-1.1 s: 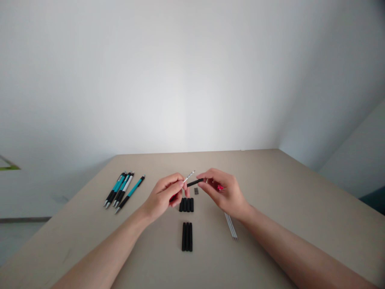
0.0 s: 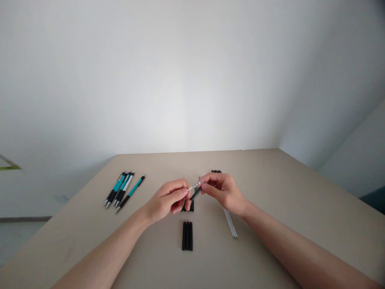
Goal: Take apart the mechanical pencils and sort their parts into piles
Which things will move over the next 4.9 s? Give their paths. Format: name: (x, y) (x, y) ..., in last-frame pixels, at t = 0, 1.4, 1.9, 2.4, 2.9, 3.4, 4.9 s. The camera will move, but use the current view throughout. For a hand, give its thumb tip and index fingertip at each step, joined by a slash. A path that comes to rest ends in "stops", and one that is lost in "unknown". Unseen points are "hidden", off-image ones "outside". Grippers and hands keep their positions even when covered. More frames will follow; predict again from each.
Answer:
black plastic tube: (196, 193) (198, 238) (195, 236) stops
small metal spring: (198, 185) (191, 175) (192, 175) (197, 180) (202, 180) hidden (198, 191)
thin white refill: (191, 189) (186, 179) (186, 179) (190, 184) (189, 185) (185, 182) (186, 182)
left hand: (189, 189)/(187, 199) (184, 182)/(183, 193) (186, 182)/(183, 194) (188, 186)/(185, 198) (186, 187)/(184, 198) (183, 183)/(180, 195) (183, 183)/(181, 194)
right hand: (201, 187)/(198, 189) (205, 233)/(201, 234) (203, 233)/(201, 235) (200, 204)/(200, 202) (205, 179)/(206, 185) (204, 189)/(203, 190) (203, 191)/(202, 194)

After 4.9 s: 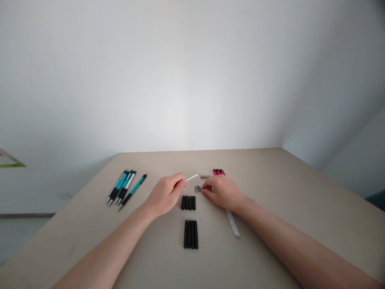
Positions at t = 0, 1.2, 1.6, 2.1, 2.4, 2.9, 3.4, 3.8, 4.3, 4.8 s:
thin white refill: (188, 180) (189, 182) (189, 182) (190, 182) (190, 182) (192, 182) (196, 178) stops
left hand: (185, 181)/(183, 192) (187, 182)/(186, 193) (187, 182)/(187, 192) (187, 182)/(188, 192) (187, 182)/(188, 192) (188, 184)/(190, 192) (187, 183)/(188, 193) (184, 180)/(186, 190) (185, 179)/(187, 187) (184, 178)/(185, 178)
right hand: (205, 190)/(204, 193) (203, 190)/(201, 194) (203, 190)/(200, 189) (202, 190)/(197, 186) (202, 190)/(197, 188) (200, 183)/(200, 185) (211, 170)/(214, 178) (215, 169)/(219, 176) (214, 174)/(215, 181) (211, 177)/(211, 182)

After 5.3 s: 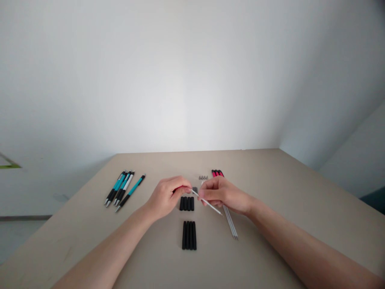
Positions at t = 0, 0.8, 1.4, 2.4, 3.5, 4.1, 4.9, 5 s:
thin white refill: (206, 202) (233, 206) (235, 213) (233, 217) stops
pink pen barrel: (177, 189) (179, 188) (178, 189) (178, 189) (183, 188) (191, 179) stops
left hand: (188, 187)/(190, 193) (191, 190)/(192, 187) (189, 189)/(192, 188) (189, 190)/(193, 188) (187, 194)/(192, 167) (186, 184)/(189, 178) stops
right hand: (199, 194)/(205, 202) (227, 198)/(232, 199) (235, 205)/(245, 209) (237, 218)/(248, 215) (204, 185)/(201, 177) (205, 178)/(201, 179) (201, 185)/(196, 185) (202, 184)/(197, 183)

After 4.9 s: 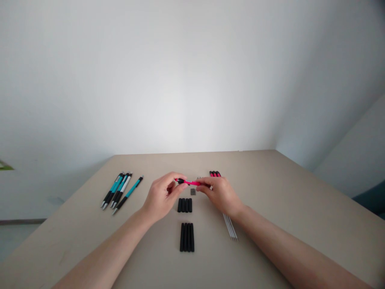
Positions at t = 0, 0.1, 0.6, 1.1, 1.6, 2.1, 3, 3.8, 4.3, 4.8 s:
pink pen barrel: (188, 182) (189, 182) (182, 175) (182, 175) (182, 175) (182, 175) (184, 177) (188, 180) (191, 184) (228, 171)
small white plastic piece: hidden hidden (205, 174) (207, 180) (206, 184) (206, 184) (206, 184) hidden hidden (206, 184)
left hand: (185, 186)/(185, 182) (184, 185)/(184, 182) (176, 178)/(176, 175) (177, 179)/(177, 176) (177, 179)/(177, 176) (178, 179)/(176, 176) (179, 181)/(179, 178) (180, 182)/(180, 179) (184, 186)/(182, 183) (177, 179)/(177, 173)
right hand: (198, 187)/(194, 187) (199, 185)/(195, 185) (208, 175)/(203, 177) (209, 179)/(206, 180) (208, 184)/(205, 182) (208, 185)/(206, 186) (209, 184)/(206, 186) (210, 184)/(199, 174) (198, 185)/(194, 192) (234, 174)/(231, 175)

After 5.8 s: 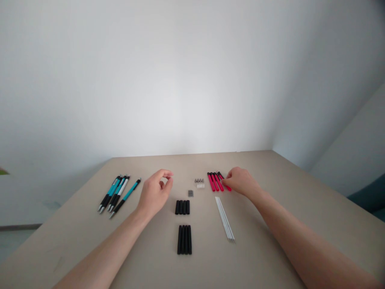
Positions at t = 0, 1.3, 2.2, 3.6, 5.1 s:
teal and black pen: (126, 198) (126, 198) (126, 198) (138, 188) (189, 177)
left hand: (171, 179)/(172, 177) (173, 180)/(175, 177) (175, 183)/(177, 181) (145, 182)/(148, 183) (173, 179)/(173, 184)
right hand: (227, 181)/(229, 185) (228, 182)/(229, 187) (225, 180)/(227, 186) (213, 170)/(214, 178) (208, 169)/(210, 185)

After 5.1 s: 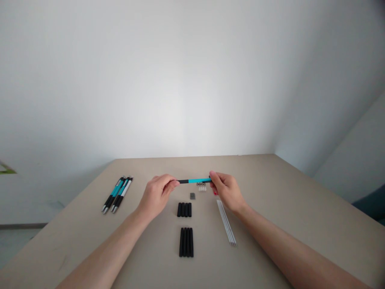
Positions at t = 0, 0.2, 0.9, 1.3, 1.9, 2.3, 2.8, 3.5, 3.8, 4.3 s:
teal and black pen: (192, 181) (191, 181) (190, 180) (183, 181) (178, 194) stops
metal cone tip: hidden hidden (169, 178) (164, 166) (195, 192) (196, 191) (195, 193) (204, 179) (209, 178) (206, 183)
left hand: (176, 181)/(176, 187) (174, 180)/(171, 191) (175, 179)/(174, 181) (174, 176)/(176, 175) (187, 195)/(193, 193) (186, 195)/(196, 190) (187, 196)/(195, 193) (182, 192)/(193, 186) stops
right hand: (211, 172)/(212, 188) (208, 174)/(210, 189) (204, 183)/(200, 183) (193, 195)/(191, 191) (196, 190)/(201, 201) (197, 190)/(198, 197) (196, 192)/(198, 201) (207, 179)/(204, 180) (212, 179)/(208, 179) (212, 183)/(206, 184)

